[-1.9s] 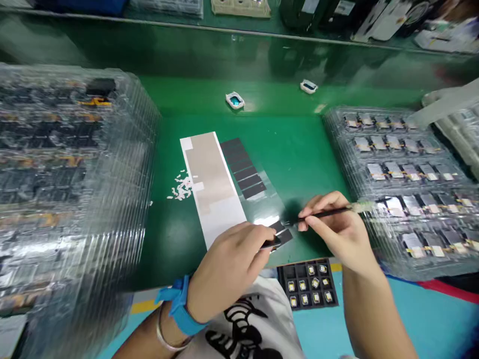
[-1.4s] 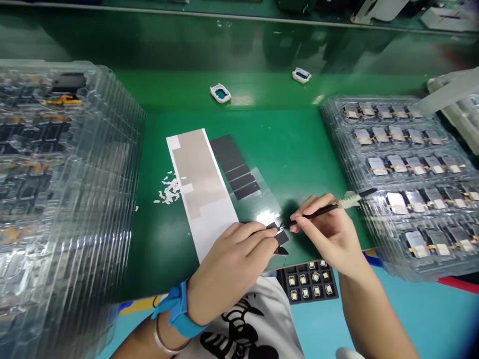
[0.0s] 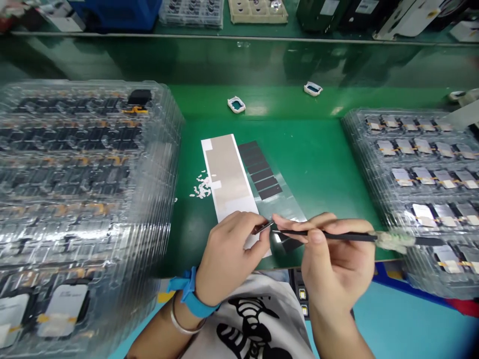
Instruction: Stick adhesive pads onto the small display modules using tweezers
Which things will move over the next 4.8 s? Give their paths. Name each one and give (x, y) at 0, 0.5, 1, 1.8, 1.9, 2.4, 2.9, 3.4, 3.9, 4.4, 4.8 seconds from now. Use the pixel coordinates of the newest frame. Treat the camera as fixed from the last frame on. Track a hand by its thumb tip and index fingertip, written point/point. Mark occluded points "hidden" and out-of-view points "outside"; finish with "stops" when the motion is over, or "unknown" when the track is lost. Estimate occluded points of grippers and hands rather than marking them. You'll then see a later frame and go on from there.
black tweezers with taped grip: (353, 236) (346, 256) (335, 253) (334, 248) (334, 247) (331, 245) (331, 244) (334, 250) stops
left hand: (261, 227)/(265, 230) (254, 227)/(269, 203) (254, 231)/(266, 197) (255, 229)/(266, 198) (255, 229)/(265, 197) (254, 228)/(263, 197) (255, 227)/(264, 198) (252, 227)/(266, 199) stops
right hand: (310, 230)/(328, 233) (292, 237)/(313, 242) (284, 233)/(304, 238) (284, 230)/(299, 233) (284, 231)/(302, 234) (283, 226)/(300, 232) (281, 228)/(299, 232) (281, 231)/(303, 234) (279, 232)/(296, 235) (283, 231)/(301, 236) (279, 233)/(296, 236)

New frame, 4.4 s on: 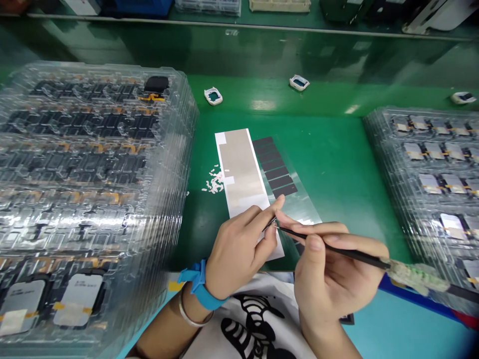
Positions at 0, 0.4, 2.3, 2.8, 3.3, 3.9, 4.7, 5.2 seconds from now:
black tweezers with taped grip: (370, 259) (368, 262) hidden (164, 83) (157, 74) (276, 200) (261, 239) (259, 181)
small display module: (269, 223) (270, 223) outside outside stops
small display module: (156, 85) (156, 85) (156, 85) (164, 81) (156, 78) (226, 209) (226, 211) (244, 227)
left hand: (269, 223)/(286, 199) (270, 224)/(286, 198) outside (171, 355)/(178, 306) (277, 292)/(288, 278) (235, 209)/(239, 211) (238, 207)/(242, 206) (254, 226)/(259, 228)

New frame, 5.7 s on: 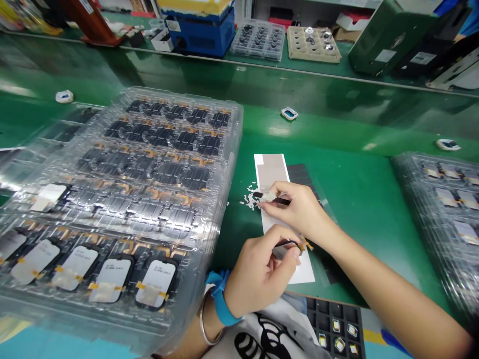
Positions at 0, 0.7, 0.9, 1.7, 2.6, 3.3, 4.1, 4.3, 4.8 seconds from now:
black tweezers with taped grip: (277, 200) (317, 215) (317, 217) (340, 189) (315, 208) (363, 252) stops
small display module: (287, 246) (279, 232) (277, 233) (291, 240) (306, 253) (285, 233) stops
small beige adhesive pad: hidden hidden hidden hidden (271, 221) (287, 235) (287, 240) stops
left hand: (296, 249)/(299, 249) (281, 233)/(277, 231) (277, 233)/(276, 232) (290, 242)/(291, 241) (307, 259)/(312, 266) (286, 230)/(280, 228) (279, 229)/(282, 232) stops
right hand: (265, 203)/(272, 207) (283, 229)/(284, 241) (280, 231)/(281, 242) (325, 187)/(308, 208) (291, 209)/(299, 212) (329, 239)/(339, 243) (324, 243)/(335, 245) stops

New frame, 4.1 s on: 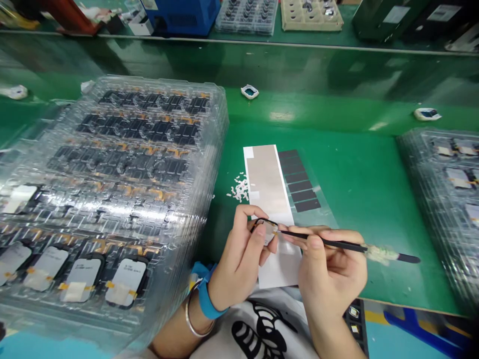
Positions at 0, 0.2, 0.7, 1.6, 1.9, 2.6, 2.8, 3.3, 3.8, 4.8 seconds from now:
black tweezers with taped grip: (347, 245) (346, 244) (347, 245) (429, 248) (412, 240) (406, 240) (407, 240) (411, 238) outside (412, 303)
small display module: (264, 228) (264, 228) (265, 228) (266, 236) (323, 263) (328, 258) (327, 257) (324, 260) (319, 259) (290, 227)
left hand: (262, 221)/(266, 224) (262, 221)/(267, 224) (264, 221)/(266, 224) (281, 234)/(270, 230) (329, 266)/(331, 268) (332, 260)/(334, 262) (332, 261)/(333, 261) (327, 264)/(334, 260) (330, 265)/(338, 261) (295, 239)/(301, 201)
right hand: (309, 234)/(321, 236) (308, 232)/(320, 234) (308, 233)/(319, 235) (367, 231)/(395, 235) (362, 239)/(375, 239) (362, 241)/(371, 243) (361, 241)/(371, 244) (367, 237)/(379, 237) (423, 265)/(456, 271) (316, 252)/(359, 266)

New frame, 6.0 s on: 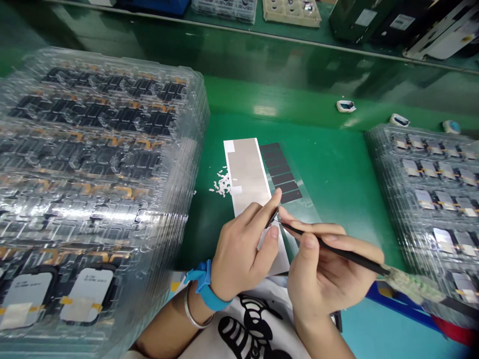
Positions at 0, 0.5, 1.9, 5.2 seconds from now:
small display module: (272, 216) (274, 217) (274, 222) outside
clear plastic module tray: (82, 171) (82, 171) (82, 171) outside
left hand: (273, 225)/(281, 190) (273, 223)/(285, 192) (271, 223)/(286, 195) (408, 230)/(413, 215)

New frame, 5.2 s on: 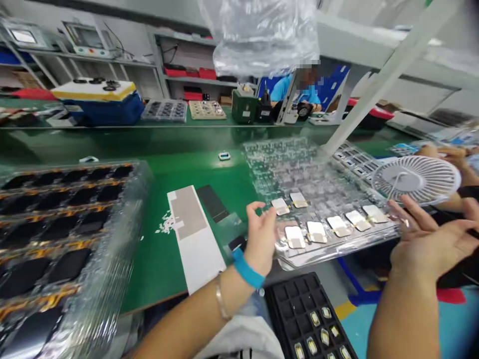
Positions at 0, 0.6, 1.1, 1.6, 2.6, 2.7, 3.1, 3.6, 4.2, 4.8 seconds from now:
black tweezers with taped grip: hidden (411, 236) (367, 244) (303, 255) (210, 219) (210, 220) (208, 221) (214, 211) (208, 228) (208, 236)
small display module: (280, 206) (313, 210) (308, 211) (308, 211) hidden hidden hidden hidden hidden hidden
small display module: (299, 199) (325, 207) (317, 207) (317, 207) hidden hidden hidden hidden hidden hidden
small display module: (31, 333) (31, 333) (31, 333) (31, 333) (28, 332) (29, 333) (56, 295) (186, 238) (180, 233) (183, 236)
clear plastic module tray: (314, 194) (326, 201) (280, 182) stops
white backing sheet with beige pads: (193, 234) (193, 234) (193, 234) (191, 227) (214, 222) (214, 222) stops
clear film with black adhesive strips: (223, 218) (223, 218) (225, 221) (234, 208) stops
left hand: (271, 209)/(271, 201) (318, 227)/(302, 204) (252, 248)/(245, 222) (219, 255)/(222, 228) (40, 327)/(38, 317) (40, 330)/(32, 322) (53, 296)/(63, 315) (187, 229)/(191, 242) (188, 232)/(192, 233) (189, 237)/(193, 235)
right hand: (459, 216)/(448, 202) (374, 220)/(390, 218) unknown

